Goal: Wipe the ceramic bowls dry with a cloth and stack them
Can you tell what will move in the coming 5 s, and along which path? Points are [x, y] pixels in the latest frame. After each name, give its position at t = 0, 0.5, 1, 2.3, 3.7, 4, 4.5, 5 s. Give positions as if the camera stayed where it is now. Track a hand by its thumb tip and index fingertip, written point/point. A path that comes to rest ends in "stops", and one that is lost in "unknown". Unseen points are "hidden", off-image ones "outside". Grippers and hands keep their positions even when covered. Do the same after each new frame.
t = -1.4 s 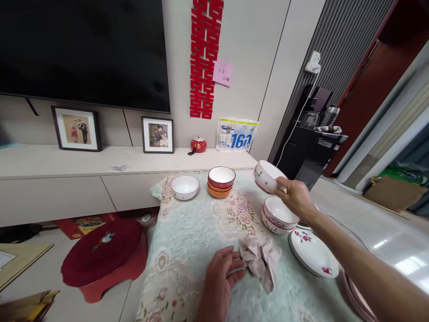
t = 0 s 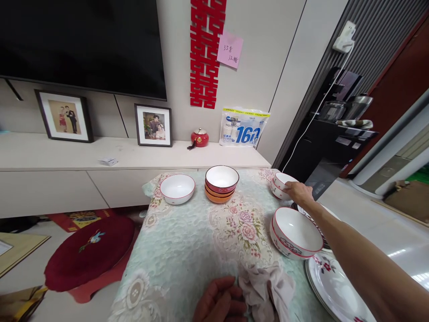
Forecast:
white floral bowl with red rim: [178, 189] [178, 189] [178, 189] [218, 249] [234, 260] [234, 260] [233, 257] [220, 251]
pale pink cloth: [266, 291] [266, 291] [266, 291] hidden [253, 318] [245, 256] outside hidden
right hand: [286, 188]/[286, 191] [284, 180]/[283, 175] [172, 207]/[172, 200] [243, 304]/[235, 283] [242, 304]/[232, 282] [237, 301]/[232, 306] [236, 320]/[223, 287] [234, 311]/[218, 308]

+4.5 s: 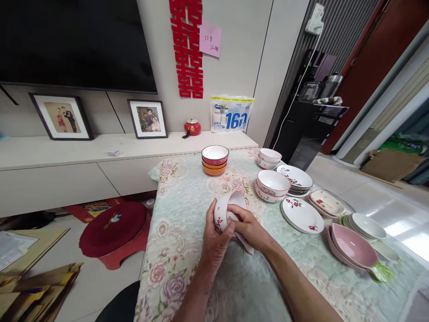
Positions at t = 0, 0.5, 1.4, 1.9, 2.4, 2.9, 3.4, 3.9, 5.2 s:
white floral bowl with red rim: [229, 210] [219, 209] stops
pale pink cloth: [241, 234] hidden hidden [236, 253] [228, 247] [230, 255] [233, 254] hidden [238, 251]
left hand: [233, 221]/[217, 200] [214, 210]/[203, 201] [224, 215]/[207, 200] [217, 212]/[206, 201] [214, 212]/[205, 202] [221, 214]/[207, 201] [223, 214]/[208, 202] [219, 213]/[207, 202] [215, 212]/[207, 202]
right hand: [228, 223]/[219, 210] [228, 226]/[218, 226] [222, 227]/[217, 231] [231, 232]/[217, 230] [224, 237]/[213, 233] [221, 230]/[216, 227] [225, 228]/[219, 229] unknown

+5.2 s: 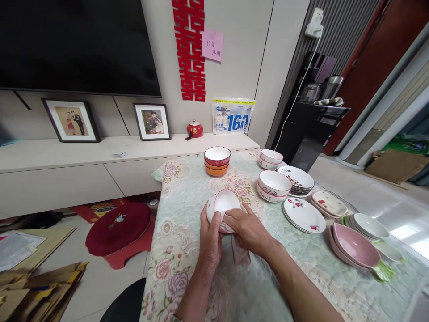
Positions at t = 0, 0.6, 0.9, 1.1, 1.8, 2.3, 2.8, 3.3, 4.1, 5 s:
white floral bowl with red rim: [223, 209] [222, 210] [230, 212] [236, 215] [236, 216] [230, 213] [239, 218] [237, 221] [235, 224] [243, 225]
pale pink cloth: [240, 250] [238, 253] [239, 245] [242, 249] [244, 249] [237, 238] [264, 227] [253, 225] [236, 222] [262, 237]
right hand: [234, 228]/[223, 227] [230, 234]/[220, 230] [232, 236]/[217, 234] [231, 225]/[221, 227] [230, 226]/[223, 221] [233, 219]/[233, 220] [255, 195]/[253, 203] [251, 199]/[248, 198] [239, 211]/[232, 201] [253, 202]/[251, 203]

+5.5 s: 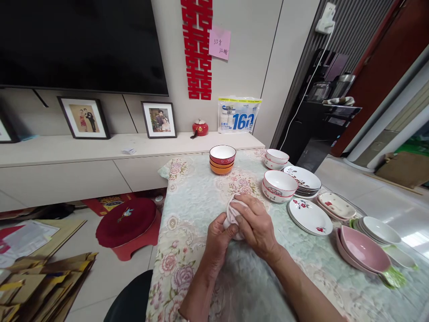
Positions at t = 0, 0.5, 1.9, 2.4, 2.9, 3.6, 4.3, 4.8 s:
white floral bowl with red rim: [237, 221] [243, 223] [235, 222] [242, 216] [246, 224] [240, 225] [248, 226] [234, 217]
pale pink cloth: [234, 214] [248, 203] [235, 210] [258, 246] [264, 244] [248, 207] [268, 242] [230, 214]
left hand: [240, 224]/[239, 216] [239, 223]/[238, 228] [240, 225]/[240, 220] [233, 223]/[234, 216] [238, 226]/[233, 226] [241, 228]/[233, 230] [239, 225]/[241, 222] [238, 224]/[235, 214]
right hand: [239, 218]/[231, 205] [252, 201]/[245, 193] [238, 217]/[230, 204] [259, 194]/[249, 196] [260, 197]/[256, 203] [250, 204]/[242, 196] [262, 196]/[258, 203] [233, 222]/[224, 209]

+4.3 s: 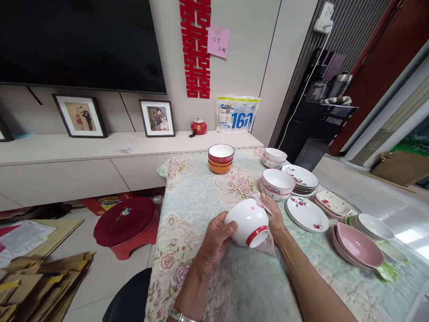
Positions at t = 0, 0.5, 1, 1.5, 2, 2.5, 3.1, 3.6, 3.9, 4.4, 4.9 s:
white floral bowl with red rim: [247, 223] [232, 215] [241, 216] [243, 222] [234, 217] [237, 212] [223, 206] [227, 208] [222, 206] [224, 208] [239, 211]
pale pink cloth: [266, 239] [228, 211] [257, 244] [261, 240] [231, 207] [234, 215] [238, 223] [247, 233] [245, 235] [246, 236] [250, 236]
left hand: [238, 222]/[239, 220] [237, 221]/[234, 211] [233, 222]/[230, 222] [235, 223]/[232, 222] [239, 223]/[236, 216] [227, 216]/[228, 207] [213, 206]/[215, 196] [220, 209]/[220, 196] [216, 208]/[215, 196] [219, 209]/[219, 197] [242, 225]/[236, 228]
right hand: [260, 194]/[256, 201] [231, 220]/[223, 206] [259, 192]/[249, 193] [259, 194]/[252, 199] [236, 215]/[227, 202] unknown

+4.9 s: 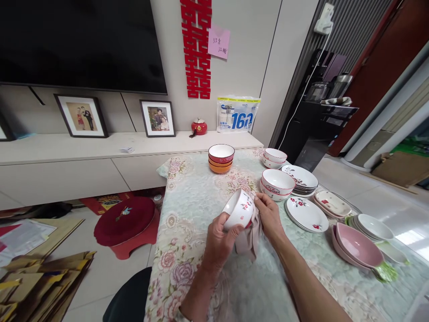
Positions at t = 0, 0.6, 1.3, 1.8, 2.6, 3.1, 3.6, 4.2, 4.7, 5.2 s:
white floral bowl with red rim: [239, 211] [241, 211] [229, 208] [232, 210] [223, 206] stops
pale pink cloth: [249, 236] [252, 242] [256, 209] [242, 214] [226, 237] [226, 237] [231, 240] [229, 244] [230, 244] [232, 248]
left hand: [241, 224]/[235, 228] [244, 232]/[238, 213] [234, 215]/[213, 199] [237, 218]/[219, 198] [217, 208]/[208, 199] [222, 208]/[209, 200] [222, 208]/[213, 199] [220, 208]/[212, 200] [224, 208]/[210, 200] [225, 209]/[212, 198]
right hand: [254, 196]/[252, 197] [253, 205]/[248, 198] [264, 196]/[265, 184] [244, 209]/[237, 202] [228, 235]/[214, 227] [227, 228]/[219, 230] [237, 226]/[223, 219] [231, 232]/[219, 235] [226, 227]/[222, 233] [235, 225]/[223, 224]

